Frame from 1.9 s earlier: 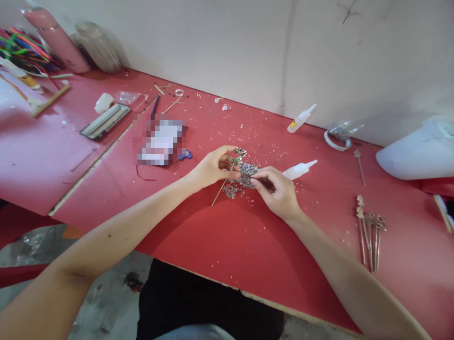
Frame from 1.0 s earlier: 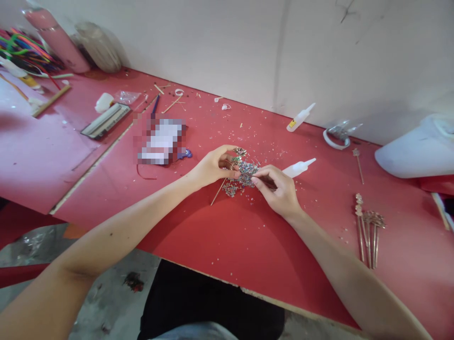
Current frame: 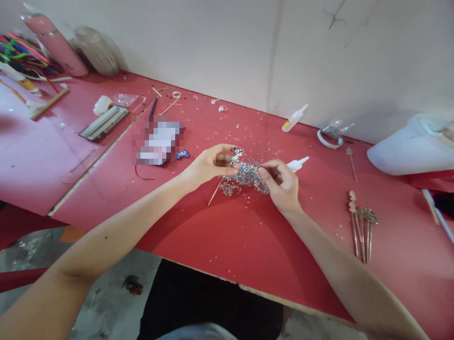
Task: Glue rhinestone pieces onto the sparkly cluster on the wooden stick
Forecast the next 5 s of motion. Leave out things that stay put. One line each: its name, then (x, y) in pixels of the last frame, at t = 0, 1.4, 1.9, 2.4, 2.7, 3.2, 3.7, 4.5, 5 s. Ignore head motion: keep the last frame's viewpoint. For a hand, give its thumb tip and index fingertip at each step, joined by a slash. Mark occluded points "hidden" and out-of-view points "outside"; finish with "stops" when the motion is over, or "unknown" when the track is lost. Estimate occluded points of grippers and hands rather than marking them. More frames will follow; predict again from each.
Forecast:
metal tweezers: (267, 169) (247, 184) (247, 185) (243, 185) (226, 188) (217, 193) (272, 194) (277, 193) (282, 193)
left hand: (237, 172)/(237, 151) (235, 166)/(238, 156) (235, 165)/(238, 158) (231, 165)/(234, 152) (230, 164)/(232, 152) (229, 164)/(232, 153) (235, 173)/(238, 160) (234, 172)/(237, 160) (238, 176)/(239, 161)
right hand: (261, 170)/(261, 170) (242, 184)/(239, 185) (241, 184)/(238, 185) (239, 184)/(236, 185) (225, 189)/(223, 190) (224, 193)/(220, 193) (263, 194)/(265, 193) (259, 193)/(267, 196) (268, 192)/(263, 187)

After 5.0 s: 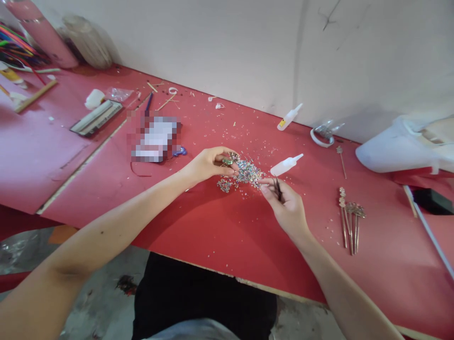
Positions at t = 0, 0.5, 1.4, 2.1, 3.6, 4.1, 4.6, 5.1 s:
gold hair stick with ornate jeweled head: (226, 161) (222, 155) (221, 154) (221, 154) (224, 158) stops
metal tweezers: (277, 189) (278, 185) (250, 175) (244, 178) (251, 182) (261, 186) (262, 188) (257, 197)
left hand: (235, 172)/(236, 157) (231, 164)/(232, 154) (229, 158)/(230, 155) (230, 157)/(230, 156) (231, 163)/(233, 159) stops
right hand: (264, 188)/(259, 183) (272, 187)/(263, 181) (241, 177)/(243, 177) (240, 178)/(240, 179) (244, 184)/(244, 184) (252, 189)/(247, 187) (255, 189)/(241, 188) (248, 199)/(239, 200)

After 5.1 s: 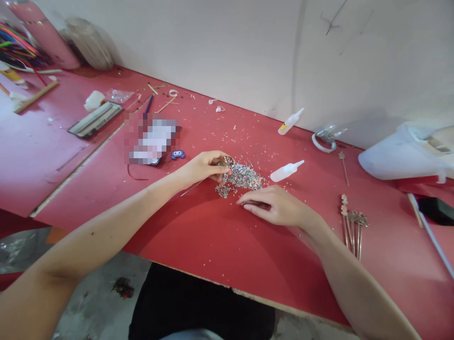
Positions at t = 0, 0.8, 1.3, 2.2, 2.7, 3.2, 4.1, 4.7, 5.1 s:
metal tweezers: (255, 203) (250, 204) (248, 203) (241, 190) (240, 191) (243, 192) (249, 189) (249, 190) (254, 191)
right hand: (247, 206)/(237, 206) (247, 203)/(234, 200) (240, 205)/(231, 196) (239, 192)/(238, 192) (239, 191)/(238, 192) (244, 192)/(241, 194) (250, 190)/(246, 190) stops

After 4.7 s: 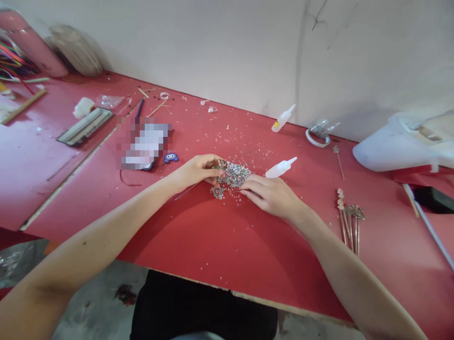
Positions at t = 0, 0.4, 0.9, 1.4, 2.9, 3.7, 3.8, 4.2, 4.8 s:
metal tweezers: (245, 190) (250, 190) (243, 190) (228, 185) (228, 185) (226, 184) (226, 184) (244, 189) (254, 191)
right hand: (244, 191)/(241, 192) (247, 191)/(243, 192) (241, 191)/(237, 190) (228, 190)/(225, 189) (227, 190)/(224, 188) (226, 190)/(223, 188) (226, 190)/(223, 189) (246, 193)/(240, 190) (255, 194)/(249, 191)

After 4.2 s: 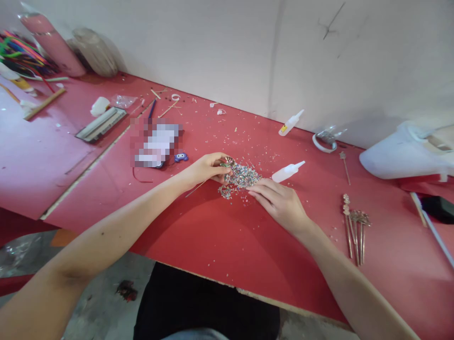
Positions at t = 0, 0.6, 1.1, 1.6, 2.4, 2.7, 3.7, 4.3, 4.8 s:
metal tweezers: (252, 190) (261, 193) (268, 191) (261, 188) (260, 187) (260, 187) (261, 189) (261, 194) (257, 192)
right hand: (253, 194)/(247, 191) (262, 196)/(256, 193) (265, 192)/(259, 188) (261, 190)/(254, 187) (259, 189)/(251, 186) (259, 189)/(251, 187) (261, 190)/(254, 187) (261, 199)/(255, 194) (258, 195)/(251, 191)

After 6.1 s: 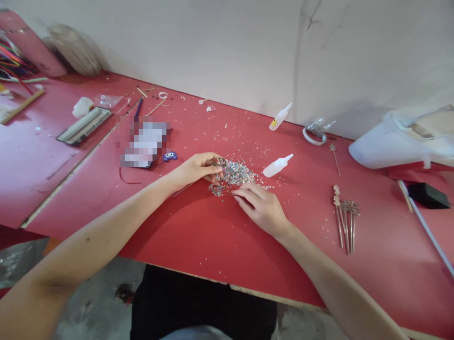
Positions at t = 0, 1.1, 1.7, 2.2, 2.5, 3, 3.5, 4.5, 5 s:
gold hair stick with ornate jeweled head: (216, 163) (215, 163) (223, 184) (217, 170) stops
metal tweezers: (238, 194) (247, 192) (262, 184) (259, 189) (258, 188) (255, 192) (259, 189) (259, 189) (255, 192)
left hand: (223, 170)/(225, 166) (222, 169)/(224, 166) (235, 191)/(238, 186) (227, 174)/(229, 172) stops
right hand: (240, 197)/(232, 194) (250, 195)/(243, 192) (260, 187)/(254, 182) (257, 190)/(251, 187) (258, 190)/(251, 187) (256, 195)/(247, 193) (259, 193)/(250, 190) (261, 190)/(252, 189) (257, 193)/(249, 190)

